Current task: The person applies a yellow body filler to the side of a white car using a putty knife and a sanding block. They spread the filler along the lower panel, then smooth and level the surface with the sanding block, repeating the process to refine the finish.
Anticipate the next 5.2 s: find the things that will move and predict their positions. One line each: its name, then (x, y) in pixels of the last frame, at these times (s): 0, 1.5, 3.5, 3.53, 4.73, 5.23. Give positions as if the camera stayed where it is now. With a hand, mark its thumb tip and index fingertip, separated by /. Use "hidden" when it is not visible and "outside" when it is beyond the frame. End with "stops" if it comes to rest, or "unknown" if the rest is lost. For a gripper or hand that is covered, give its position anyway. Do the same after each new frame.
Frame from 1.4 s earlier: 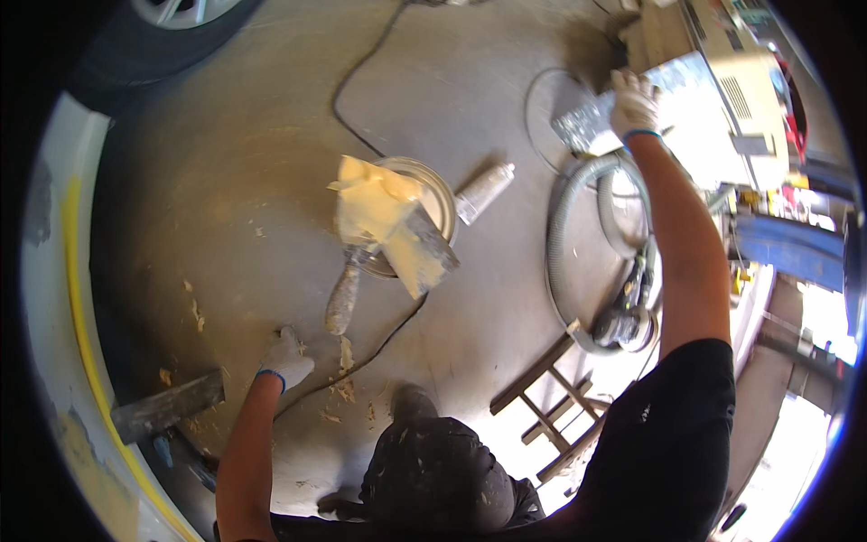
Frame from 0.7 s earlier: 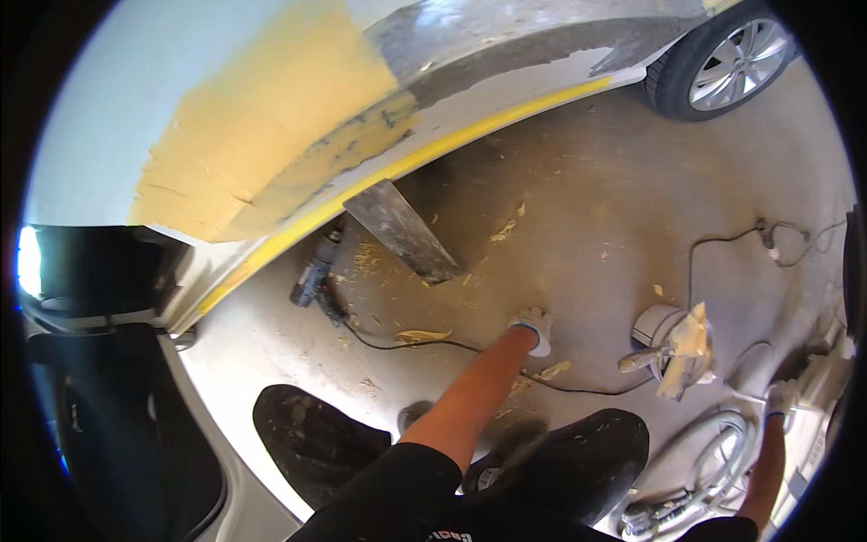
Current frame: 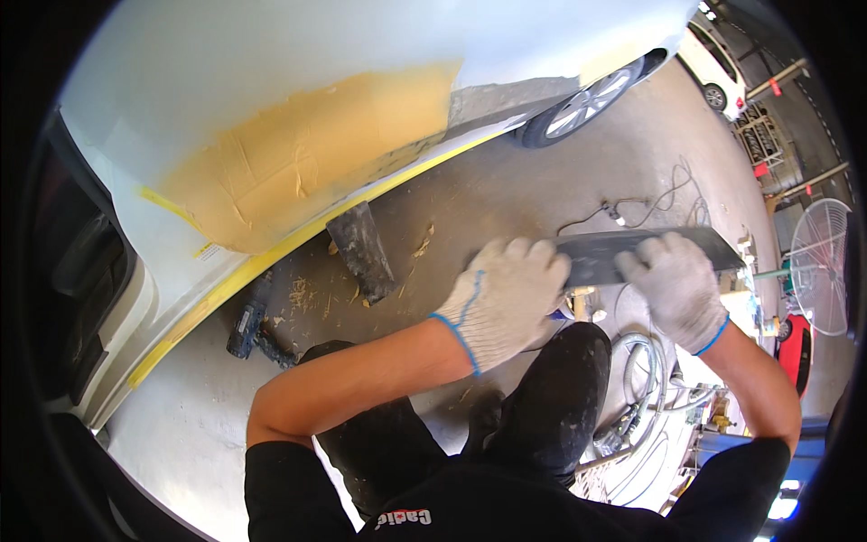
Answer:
wide flexible steel filler spreader: (616, 255) (519, 115) (265, 180) (266, 180) (453, 162) (507, 110)
left hand: (536, 303)/(562, 258) (454, 150)/(489, 119) (167, 272)/(187, 205) (171, 271)/(188, 205) (390, 226)/(419, 178) (452, 147)/(486, 111)
right hand: (640, 283)/(633, 263) (557, 120)/(550, 100) (373, 140)/(334, 141) (373, 140)/(333, 142) (534, 151)/(518, 135) (554, 114)/(548, 99)

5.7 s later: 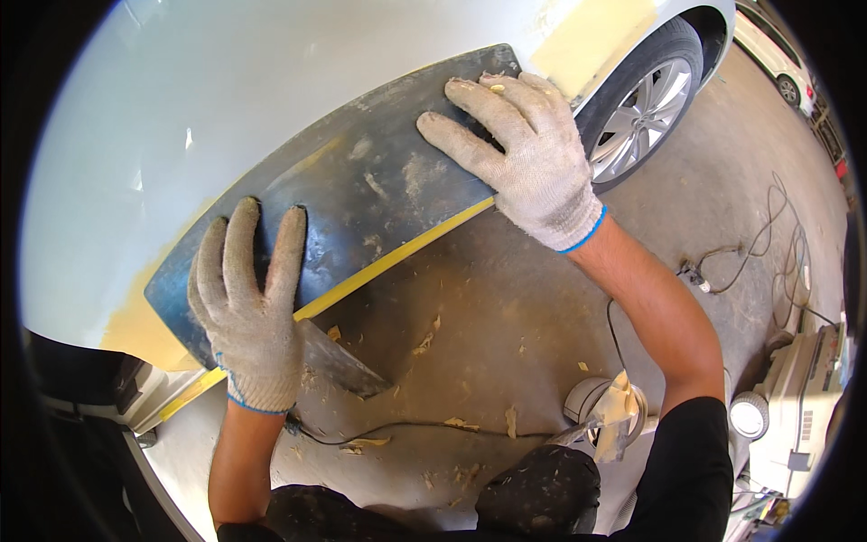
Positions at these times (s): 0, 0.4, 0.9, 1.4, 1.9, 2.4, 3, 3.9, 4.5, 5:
wide flexible steel filler spreader: (345, 190) (332, 227) (338, 261) (348, 245) (315, 216) (323, 218) (331, 225) (372, 282) (348, 239) (321, 238)
left hand: (252, 296)/(282, 217) (250, 326)/(274, 258) (257, 341)/(287, 276) (276, 308)/(306, 261) (249, 292)/(278, 229) (264, 293)/(287, 236) (248, 314)/(281, 250) (308, 347)/(340, 301) (287, 299)/(318, 257) (259, 318)/(283, 261)
right hand: (476, 155)/(434, 126) (457, 194)/(419, 170) (455, 222)/(413, 197) (467, 202)/(417, 186) (463, 161)/(404, 140) (451, 169)/(399, 152) (451, 189)/(405, 169) (466, 252)/(431, 242) (455, 198)/(410, 191) (455, 199)/(399, 181)

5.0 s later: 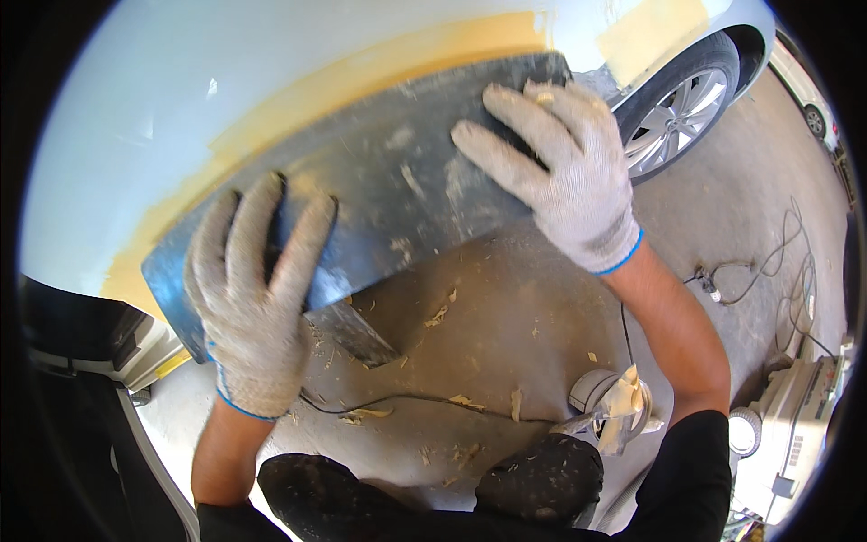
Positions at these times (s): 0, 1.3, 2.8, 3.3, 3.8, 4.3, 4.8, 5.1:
wide flexible steel filler spreader: (371, 187) (395, 273) (378, 208) (377, 277) (331, 167) (375, 226) (385, 297) (393, 269)
left hand: (286, 270)/(324, 207) (330, 337)/(362, 297) (292, 281)/(335, 240) (313, 336)/(345, 294) (243, 249)/(280, 185) (307, 284)/(342, 247) (338, 354)/(365, 318) (334, 330)/(364, 298)
right hand: (515, 165)/(465, 138) (507, 255)/(474, 238) (492, 179)/(451, 169) (503, 246)/(465, 224) (496, 115)/(434, 87) (496, 192)/(449, 177) (499, 277)/(466, 260) (500, 247)/(466, 231)

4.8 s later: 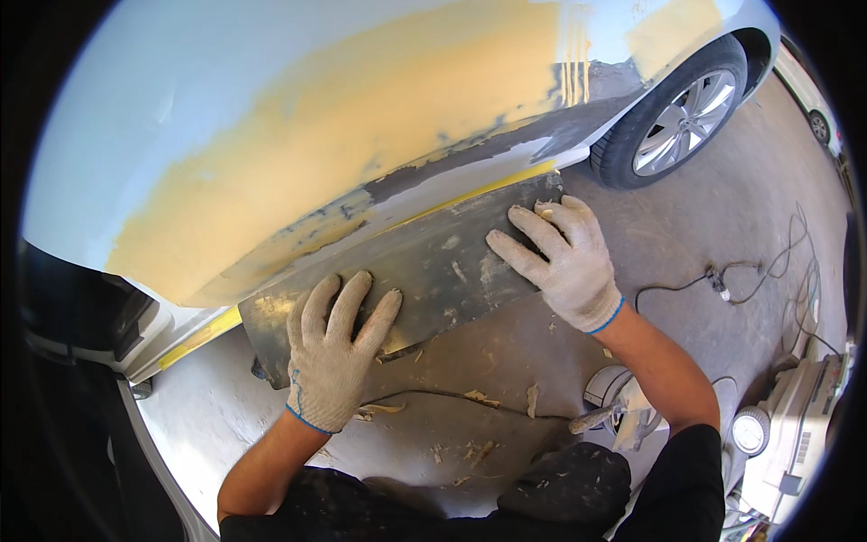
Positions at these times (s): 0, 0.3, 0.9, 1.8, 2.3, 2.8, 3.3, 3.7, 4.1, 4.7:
wide flexible steel filler spreader: (413, 274) (424, 244) (417, 221) (420, 217) (424, 213) (423, 205) (437, 247) (436, 212) (438, 202) (429, 201)
left hand: (360, 335)/(391, 296) (356, 310)/(392, 274) (353, 278)/(386, 247) (359, 275)/(392, 243) (361, 269)/(394, 238) (358, 258)/(392, 234) (388, 292)/(416, 270) (363, 278)/(403, 250) (363, 269)/(404, 241) (360, 243)/(383, 231)
right hand: (528, 257)/(498, 237) (531, 226)/(500, 208) (522, 197)/(490, 189) (522, 195)/(492, 184) (524, 193)/(496, 183) (517, 180)/(488, 179) (516, 232)/(493, 225) (535, 200)/(509, 189) (535, 193)/(510, 180) (514, 184)/(488, 180)

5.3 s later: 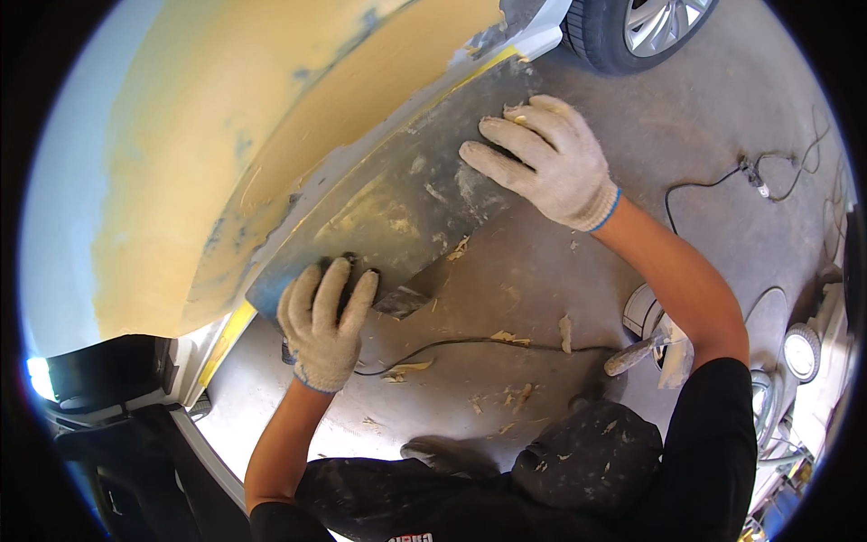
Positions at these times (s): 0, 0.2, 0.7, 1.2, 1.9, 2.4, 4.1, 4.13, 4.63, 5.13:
wide flexible steel filler spreader: (400, 201) (389, 193) (370, 150) (387, 147) (370, 151) (365, 138) (390, 153) (392, 154) (398, 162) (371, 133)
left hand: (350, 294)/(368, 270) (340, 291)/(357, 264) (314, 266)/(338, 226) (341, 229)/(365, 198) (313, 266)/(336, 226) (303, 262)/(331, 215) (354, 211)/(375, 192) (357, 212)/(378, 193) (337, 268)/(362, 236) (319, 252)/(338, 220)
right hand: (506, 156)/(467, 149) (517, 142)/(474, 132) (506, 89)/(450, 79) (489, 91)/(448, 93) (496, 91)/(447, 87) (491, 79)/(441, 74) (483, 99)/(451, 105) (483, 103)/(451, 109) (519, 113)/(473, 109) (504, 74)/(452, 71)

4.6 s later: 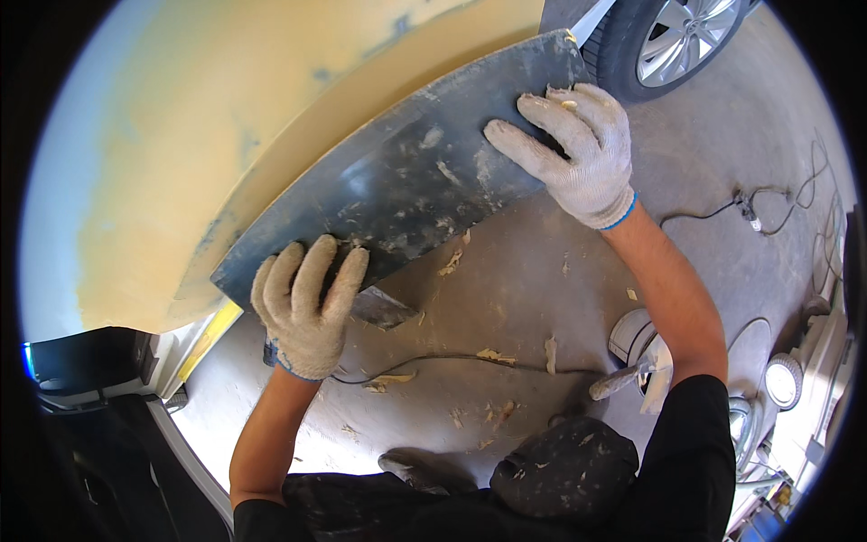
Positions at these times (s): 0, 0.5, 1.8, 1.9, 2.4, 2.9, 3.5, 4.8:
wide flexible steel filler spreader: (404, 179) (380, 147) (400, 200) (396, 187) (372, 145) (372, 140) (410, 197) (384, 159)
left hand: (331, 281)/(360, 251) (314, 264)/(337, 234) (333, 301)/(358, 271) (318, 294)/(343, 257) (280, 279)/(311, 227) (296, 236)/(327, 206) (340, 287)/(366, 255) (335, 220)/(355, 205)
right hand: (529, 139)/(487, 133) (521, 99)/(472, 93) (523, 168)/(488, 150) (521, 157)/(484, 144) (502, 108)/(450, 99) (475, 100)/(443, 108) (512, 168)/(477, 160) (482, 113)/(456, 116)

